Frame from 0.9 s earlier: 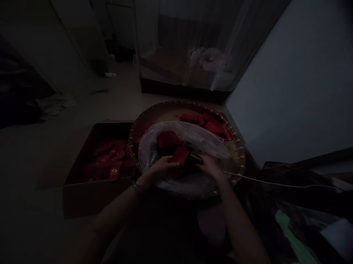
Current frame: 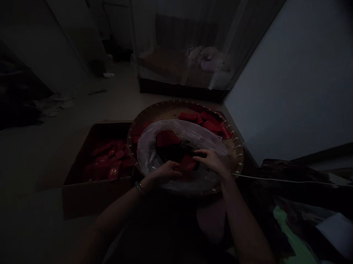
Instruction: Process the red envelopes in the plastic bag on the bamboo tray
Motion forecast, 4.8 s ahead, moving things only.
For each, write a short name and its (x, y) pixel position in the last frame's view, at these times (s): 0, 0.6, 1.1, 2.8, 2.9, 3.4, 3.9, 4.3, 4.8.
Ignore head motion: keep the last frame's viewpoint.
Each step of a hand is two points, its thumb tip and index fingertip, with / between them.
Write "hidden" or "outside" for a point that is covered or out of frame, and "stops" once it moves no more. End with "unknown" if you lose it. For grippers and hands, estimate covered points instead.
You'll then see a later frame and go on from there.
black corded heat sealer: (199, 155) (198, 155) (200, 154) (209, 168) stops
red envelope packet: hidden hidden hidden (169, 140) (170, 140) (175, 153) (174, 159) stops
left hand: (183, 178)/(188, 172) (182, 177)/(187, 172) (182, 173)/(185, 169) (166, 150)/(166, 147) (162, 147)/(162, 145) (174, 160)/(173, 152) (171, 158)/(171, 153) stops
right hand: (193, 157)/(192, 153) (193, 158)/(192, 152) (196, 157)/(195, 149) (175, 141)/(173, 139) (178, 142)/(175, 140) (182, 151)/(180, 142) (180, 154)/(179, 145) (179, 154)/(181, 154) (180, 155)/(182, 157)

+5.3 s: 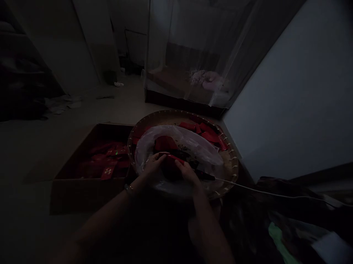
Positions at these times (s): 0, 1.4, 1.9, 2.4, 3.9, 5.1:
red envelope packet: (170, 162) hidden (145, 149) (150, 151) hidden (161, 153)
right hand: (175, 161)/(169, 160) (166, 151)/(162, 146) (151, 158)/(148, 156) unknown

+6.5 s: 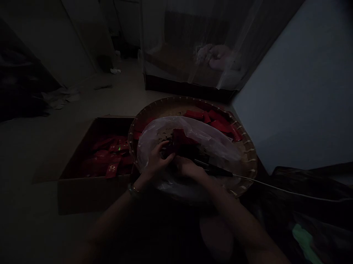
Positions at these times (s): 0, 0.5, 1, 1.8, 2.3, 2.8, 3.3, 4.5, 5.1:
red envelope packet: (169, 150) (172, 150) (172, 152) (173, 154) (175, 155) (175, 155) (175, 156) (180, 160) (179, 160)
left hand: (173, 153)/(169, 142) (176, 157)/(173, 143) (177, 159)/(176, 145) (178, 161)/(177, 146) (178, 163)/(178, 147) (178, 163)/(178, 147) (178, 164)/(178, 147) (179, 165)/(182, 159) (178, 164)/(180, 157)
right hand: (175, 173)/(170, 164) (188, 156)/(184, 151) (193, 155)/(191, 147) (188, 155)/(179, 141) (184, 154)/(176, 152) (185, 152)/(176, 141) (181, 163)/(175, 149) (192, 154)/(191, 152) (190, 156)/(184, 145)

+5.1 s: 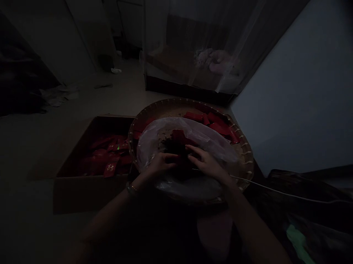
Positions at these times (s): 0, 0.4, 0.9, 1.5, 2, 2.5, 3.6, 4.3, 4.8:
red envelope packet: (179, 161) (178, 161) (178, 161) (178, 162) (181, 161) (185, 161) (185, 163) (186, 162) (187, 165)
left hand: (177, 165)/(180, 157) (178, 165)/(180, 158) (181, 175)/(182, 163) (180, 177)/(182, 168) (180, 176)/(181, 170) (187, 170)/(186, 167) (185, 176)/(186, 170) stops
right hand: (189, 157)/(184, 146) (185, 162)/(184, 156) (183, 154)/(183, 158) (183, 156)/(186, 160) (180, 151)/(184, 147) (187, 148)/(186, 152) (186, 153)/(188, 148) (191, 149)/(190, 153) (197, 159)/(192, 156)

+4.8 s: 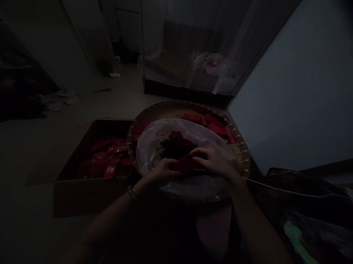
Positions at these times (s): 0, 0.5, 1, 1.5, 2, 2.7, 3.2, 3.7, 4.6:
black corded heat sealer: (204, 172) (204, 172) (204, 172) (204, 172) (201, 166) (212, 161) (210, 160) (209, 158) (222, 182)
red envelope packet: (185, 164) (185, 166) (180, 163) (183, 163) (183, 155) (192, 164) (192, 164) (191, 164) (188, 165)
left hand: (183, 175)/(184, 169) (183, 177)/(183, 172) (182, 171)/(182, 166) (183, 173)/(183, 170) (183, 171)/(183, 166) (190, 179)/(192, 174) (188, 179)/(191, 175) (188, 179)/(190, 176) (185, 179)/(187, 176)
right hand: (194, 158)/(189, 155) (187, 167)/(183, 166) (180, 155)/(182, 157) (182, 152)/(186, 158) (204, 174)/(200, 163) (204, 162)/(201, 156) (206, 163)/(203, 155) (203, 160)/(202, 154) (188, 151)/(188, 157)

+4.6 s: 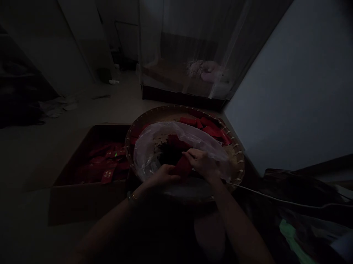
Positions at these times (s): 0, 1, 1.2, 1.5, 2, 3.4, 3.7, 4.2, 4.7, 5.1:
red envelope packet: hidden (180, 143) (179, 144) (166, 158) (167, 160) (173, 164) (172, 160) (170, 160) (164, 156) (163, 156)
left hand: (181, 180)/(183, 177) (165, 156)/(164, 153) (161, 153)/(160, 150) (172, 163)/(171, 157) (174, 166)/(173, 156) (175, 173)/(178, 168) (173, 169)/(172, 152) (172, 166)/(174, 154) (168, 161)/(168, 150) (168, 162)/(169, 151)

